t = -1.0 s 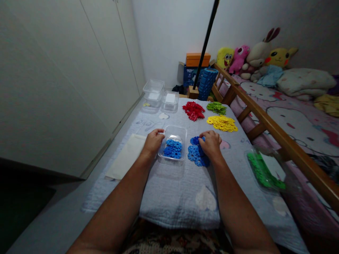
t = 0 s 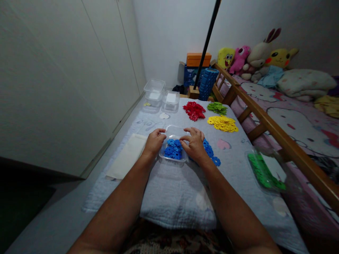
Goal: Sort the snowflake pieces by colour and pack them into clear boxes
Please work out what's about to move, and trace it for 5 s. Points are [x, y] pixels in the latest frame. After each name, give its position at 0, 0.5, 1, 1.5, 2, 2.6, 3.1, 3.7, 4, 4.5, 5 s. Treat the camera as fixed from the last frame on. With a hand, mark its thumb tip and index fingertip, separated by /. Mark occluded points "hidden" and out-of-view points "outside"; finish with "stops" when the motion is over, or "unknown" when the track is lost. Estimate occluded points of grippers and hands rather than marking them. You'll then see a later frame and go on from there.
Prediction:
blue snowflake piece: hidden [201, 138] [200, 139] [181, 135] [176, 140] [174, 141] [172, 141] hidden hidden hidden hidden
blue snowflake piece: hidden hidden hidden hidden hidden hidden hidden hidden [202, 140] [196, 133] [175, 138]
right hand: [181, 141]/[179, 141] [201, 137]/[200, 134] [196, 140]/[195, 139] [186, 136]/[185, 138] [180, 140]/[177, 141] [181, 142]/[176, 140] [179, 147]/[171, 143] [203, 138]/[201, 134] [202, 140]/[201, 139] [200, 134]/[200, 134] [180, 141]/[177, 142]

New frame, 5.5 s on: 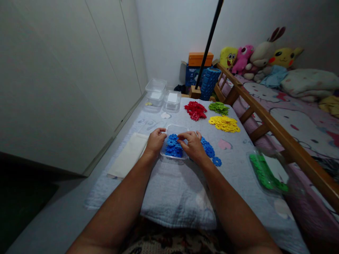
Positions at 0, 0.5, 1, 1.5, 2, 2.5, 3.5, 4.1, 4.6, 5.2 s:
blue snowflake piece: hidden [200, 139] [200, 138] [200, 138] [185, 138] [180, 140] hidden hidden hidden hidden
blue snowflake piece: hidden hidden hidden hidden hidden hidden [201, 140] [181, 139] [176, 145] hidden
right hand: [179, 141]/[175, 138] [203, 137]/[202, 135] [202, 139]/[201, 137] [204, 138]/[203, 138] [189, 139]/[188, 139] [187, 143]/[183, 142] [201, 140]/[201, 138] [186, 140]/[186, 140] [180, 145]/[176, 144] [201, 140]/[201, 137]

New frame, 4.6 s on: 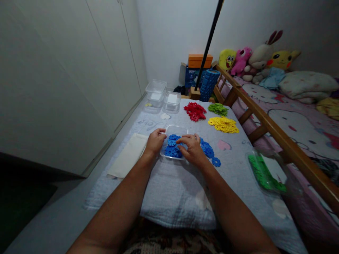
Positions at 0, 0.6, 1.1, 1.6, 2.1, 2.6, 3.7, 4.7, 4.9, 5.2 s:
blue snowflake piece: hidden [199, 140] [198, 140] [181, 141] [175, 147] hidden hidden hidden hidden hidden
right hand: [179, 146]/[176, 144] [200, 141]/[201, 138] [201, 138]/[200, 138] [184, 142]/[182, 140] [179, 147]/[175, 147] [192, 139]/[187, 137] [195, 138]/[195, 139] [193, 138]/[190, 135] [195, 143]/[194, 141] [194, 150]/[193, 147]

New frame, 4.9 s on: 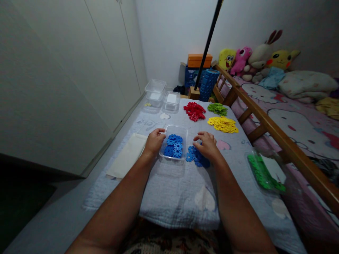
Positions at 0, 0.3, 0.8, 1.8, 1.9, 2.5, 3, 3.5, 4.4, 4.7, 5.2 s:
blue snowflake piece: hidden [195, 147] [190, 143] [181, 138] [179, 139] hidden hidden hidden hidden hidden hidden
blue snowflake piece: hidden hidden hidden hidden hidden [203, 145] [204, 144] [201, 141] [177, 143] [172, 147] hidden
right hand: [194, 143]/[193, 141] [193, 150]/[193, 147] [193, 142]/[194, 142] [185, 137]/[184, 137] [184, 139]/[183, 139] [203, 136]/[200, 134] [204, 144]/[203, 144] [203, 139]/[203, 139] [181, 142]/[180, 142] [176, 144]/[174, 145] [196, 141]/[194, 139]

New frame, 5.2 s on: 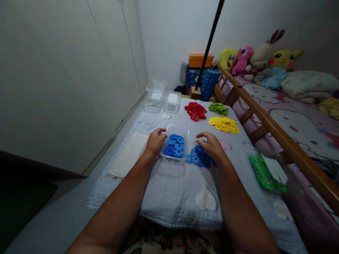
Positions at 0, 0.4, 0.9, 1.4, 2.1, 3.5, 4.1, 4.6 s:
blue snowflake piece: hidden hidden [191, 150] [192, 148] [179, 144] hidden hidden hidden
blue snowflake piece: hidden hidden hidden hidden hidden [198, 148] [191, 139] [182, 139]
right hand: [197, 141]/[195, 139] [185, 160]/[185, 149] [188, 153]/[188, 149] [193, 147]/[188, 146] [184, 144]/[182, 144] [197, 155]/[197, 152] [195, 140]/[195, 141] [187, 139]/[185, 139]

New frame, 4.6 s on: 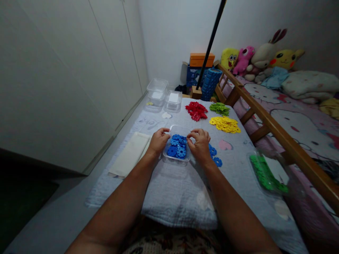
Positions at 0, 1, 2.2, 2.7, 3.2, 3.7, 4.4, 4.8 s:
blue snowflake piece: hidden [208, 145] [184, 137] [183, 141] hidden hidden hidden hidden
blue snowflake piece: hidden hidden hidden hidden hidden [208, 144] [200, 136] [183, 139]
right hand: [188, 138]/[186, 139] [206, 143]/[207, 140] [190, 139]/[188, 139] [188, 140]/[186, 140] [204, 138]/[201, 137] [208, 146]/[206, 144] [203, 137]/[202, 138] [188, 139]/[186, 139]

